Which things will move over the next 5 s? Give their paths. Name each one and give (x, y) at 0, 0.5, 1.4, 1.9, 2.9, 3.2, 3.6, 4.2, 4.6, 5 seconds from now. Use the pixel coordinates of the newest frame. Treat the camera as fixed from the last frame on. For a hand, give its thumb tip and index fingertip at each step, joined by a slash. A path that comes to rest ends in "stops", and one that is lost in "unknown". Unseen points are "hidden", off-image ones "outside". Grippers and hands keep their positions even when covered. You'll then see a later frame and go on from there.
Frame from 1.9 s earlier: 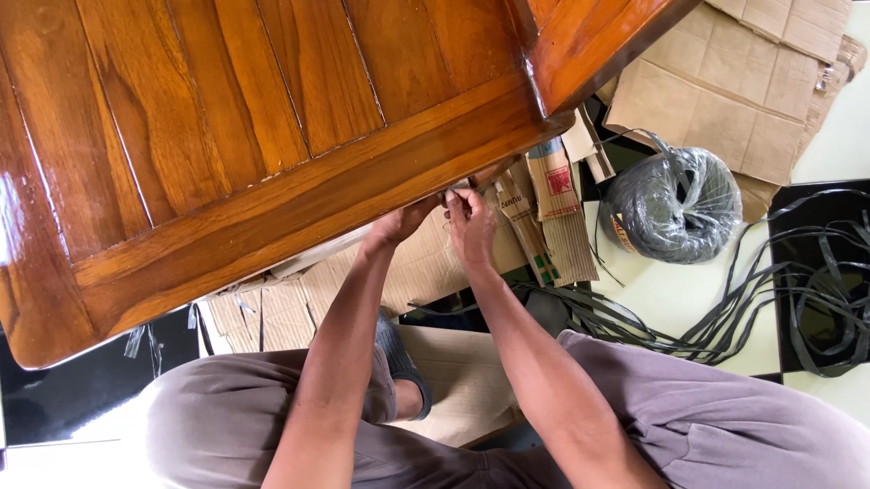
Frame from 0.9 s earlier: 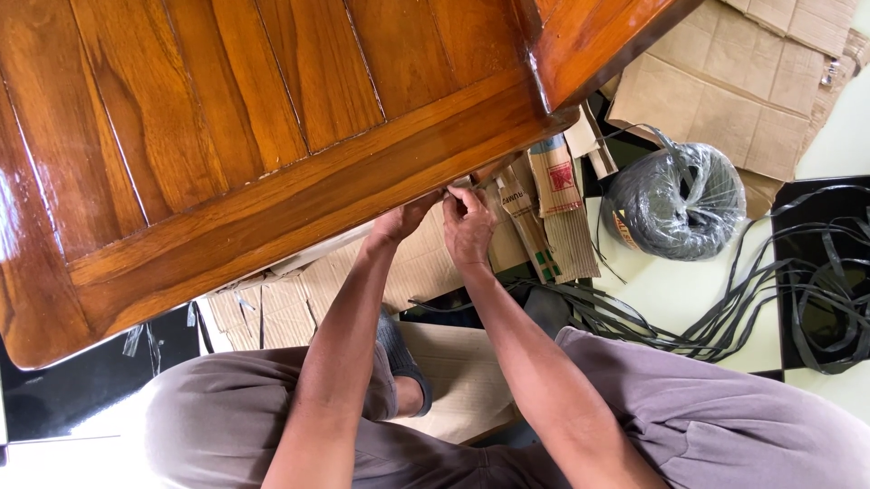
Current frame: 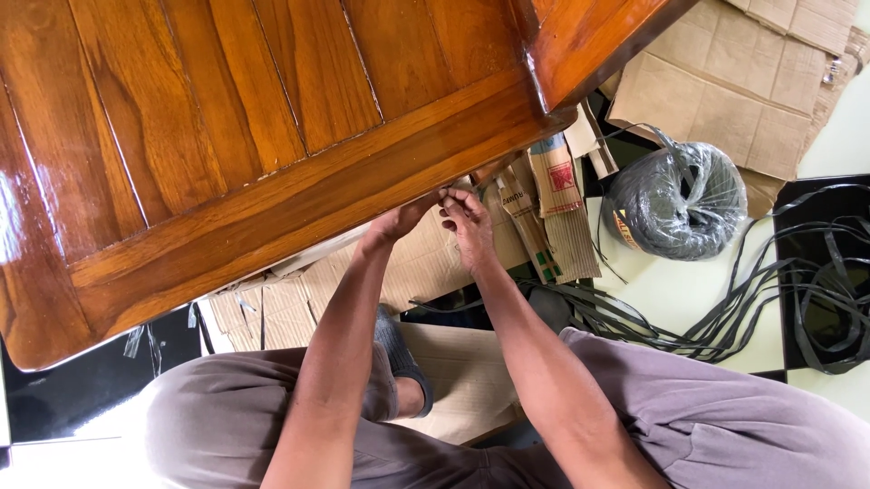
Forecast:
black plastic twine piece: hidden hidden hidden hidden (475, 254) (474, 272) (453, 292) (418, 274) (435, 297) (409, 253)
left hand: (430, 191)/(427, 177) (417, 191)/(424, 174) (427, 191)/(425, 191) (445, 205)/(425, 170) (478, 263)/(480, 266) (481, 253)/(483, 259) (459, 253)/(457, 252) (419, 263)/(419, 261) (365, 192)/(365, 183) (373, 200)/(377, 198)
right hand: (443, 198)/(444, 192) (444, 204)/(447, 205) (447, 234)/(446, 240) (491, 261)/(489, 257) (495, 268)/(491, 259) (485, 287)/(482, 282) (464, 346)/(460, 340) (421, 275)/(417, 268) (433, 286)/(432, 285) (412, 241)/(408, 231)

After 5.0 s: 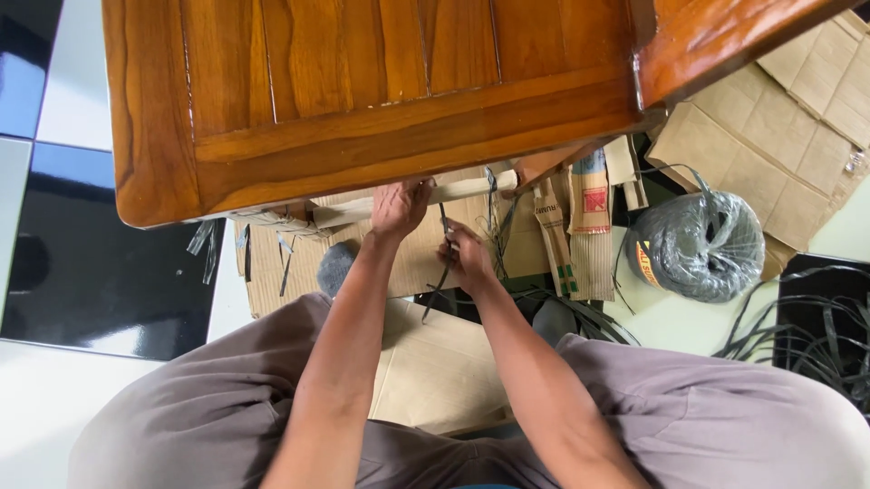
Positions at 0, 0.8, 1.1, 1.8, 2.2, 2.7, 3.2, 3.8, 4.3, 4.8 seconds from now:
black plastic twine piece: (447, 244) (446, 237) (435, 215) (439, 195) (438, 198) (440, 201) (436, 207) stops
left hand: (427, 186)/(432, 186) (428, 187)/(423, 187) (432, 185)/(420, 188) (445, 190)/(431, 190) (444, 191)/(433, 200) (434, 198)/(426, 203) (432, 200)/(419, 204) (426, 199)/(429, 196) (431, 199)/(430, 201) (437, 201)/(437, 199)
right hand: (449, 233)/(445, 224) (438, 208)/(439, 204) (434, 219)/(434, 223) (442, 160)/(439, 172) (452, 155)/(445, 161) (465, 201)/(457, 209) (424, 217)/(429, 202) (436, 221)/(432, 227) (430, 227)/(429, 224) (433, 217)/(424, 208)

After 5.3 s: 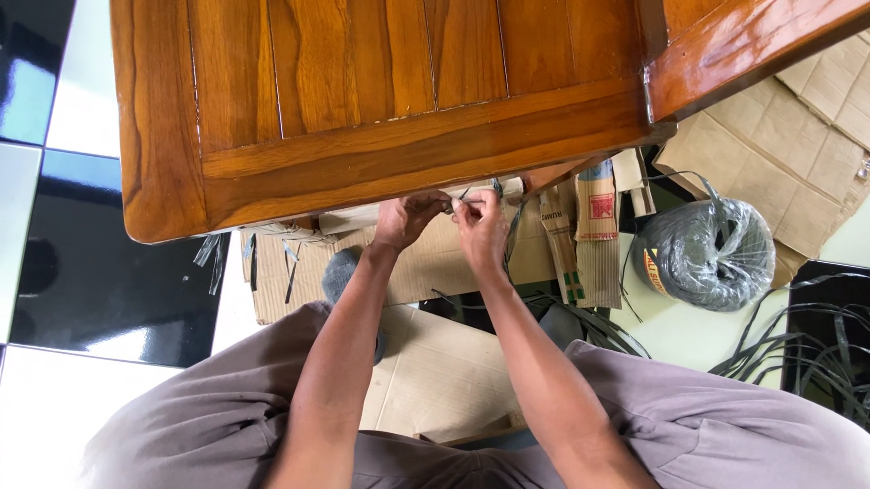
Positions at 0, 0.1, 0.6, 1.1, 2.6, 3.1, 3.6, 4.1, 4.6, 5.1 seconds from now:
left hand: (445, 206)/(449, 203) (445, 205)/(447, 203) (444, 198)/(436, 199) (449, 208)/(445, 202) (416, 188)/(420, 182) (438, 197)/(433, 188) (439, 209)/(431, 199) (437, 204)/(431, 204) (439, 201)/(435, 199) (435, 200)/(429, 196)
right hand: (459, 204)/(465, 196) (455, 204)/(460, 201) (448, 210)/(445, 208) (453, 200)/(451, 201) (454, 209)/(451, 203) (442, 205)/(441, 202) (442, 204)/(444, 206) (448, 200)/(457, 200) (442, 209)/(442, 200) (440, 208)/(438, 201)

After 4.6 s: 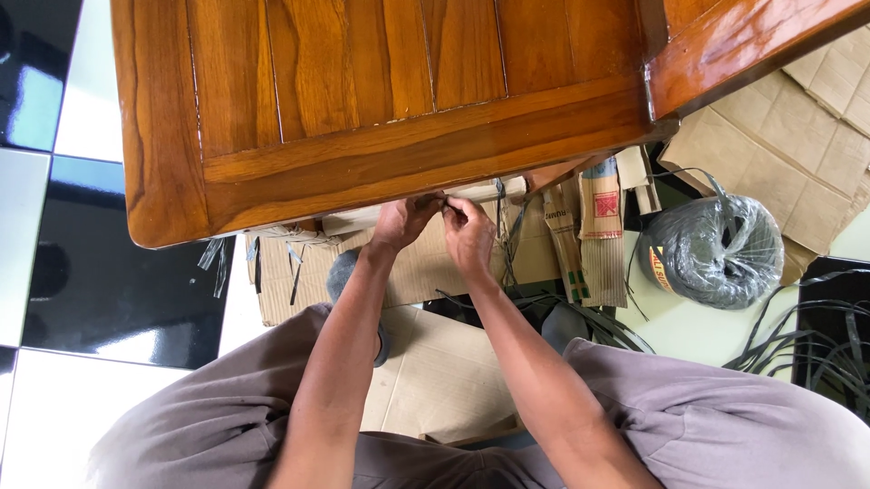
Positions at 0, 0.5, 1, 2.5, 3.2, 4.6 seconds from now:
left hand: (444, 204)/(441, 202) (441, 203)/(435, 198) (447, 207)/(446, 202) (443, 195)/(429, 210) (446, 216)/(439, 184) (481, 240)/(482, 244)
right hand: (448, 211)/(448, 202) (446, 211)/(443, 204) (449, 208)/(446, 203) (447, 242)/(449, 250) (506, 261)/(504, 258) (491, 250)/(494, 244)

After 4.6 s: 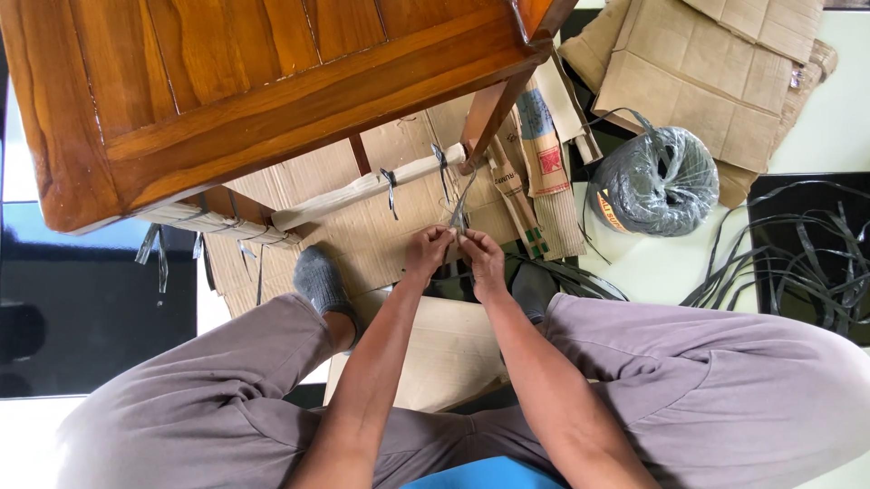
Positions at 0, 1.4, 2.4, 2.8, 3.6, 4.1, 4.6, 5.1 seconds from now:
black plastic twine piece: (457, 224) (416, 229) (389, 234) (376, 212) (367, 181) (368, 186) (376, 193) (378, 207)
left hand: (452, 228)/(454, 233) (382, 243)/(387, 226) (348, 187)/(353, 183) (343, 182)/(347, 177) (353, 180)/(354, 182) (363, 181)/(364, 185) (371, 190)/(367, 199) (366, 201)/(374, 187)
right hand: (462, 237)/(465, 231) (419, 237)/(414, 242) (378, 202)/(378, 196) (374, 218)/(371, 219) (367, 148)/(364, 158) (380, 144)/(376, 158) (375, 207)/(382, 188) (371, 211)/(375, 223)

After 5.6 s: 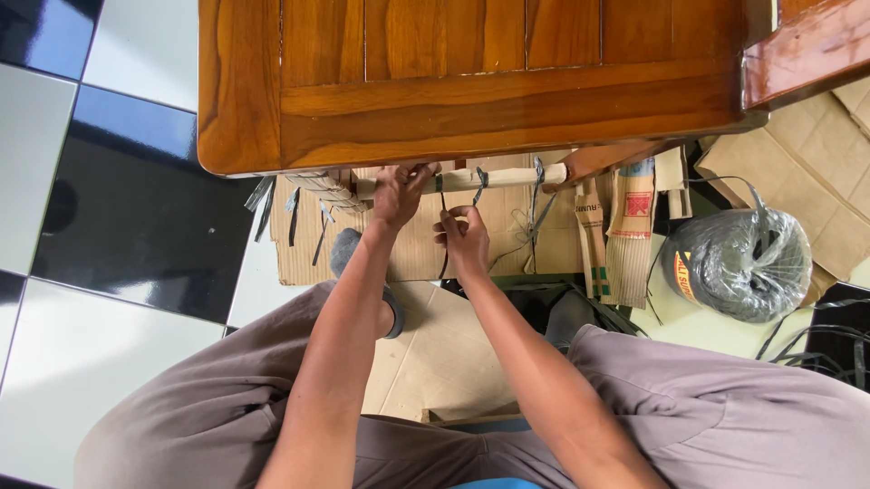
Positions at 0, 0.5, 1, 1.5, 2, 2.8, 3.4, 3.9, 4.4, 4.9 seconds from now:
black plastic twine piece: (443, 206) (441, 195) (445, 194) (440, 189) (439, 187) (439, 182) (438, 182) (439, 175) (437, 176) (432, 181)
left hand: (434, 166)/(437, 170) (445, 179)/(446, 178) (447, 190)/(444, 189) (440, 189)/(440, 183) (439, 191)/(440, 182) (415, 168)/(416, 167) (393, 171)/(401, 169) (422, 161)/(413, 161) (432, 172)/(426, 171) (436, 181)/(432, 184)
right hand: (443, 213)/(445, 213) (443, 218)/(435, 200) (455, 195)/(439, 179) (443, 188)/(448, 191) (446, 188)/(443, 190) (447, 195)/(451, 189) (447, 210)/(447, 206) (449, 207)/(448, 205) (445, 185)/(444, 182) (437, 189)/(430, 184)

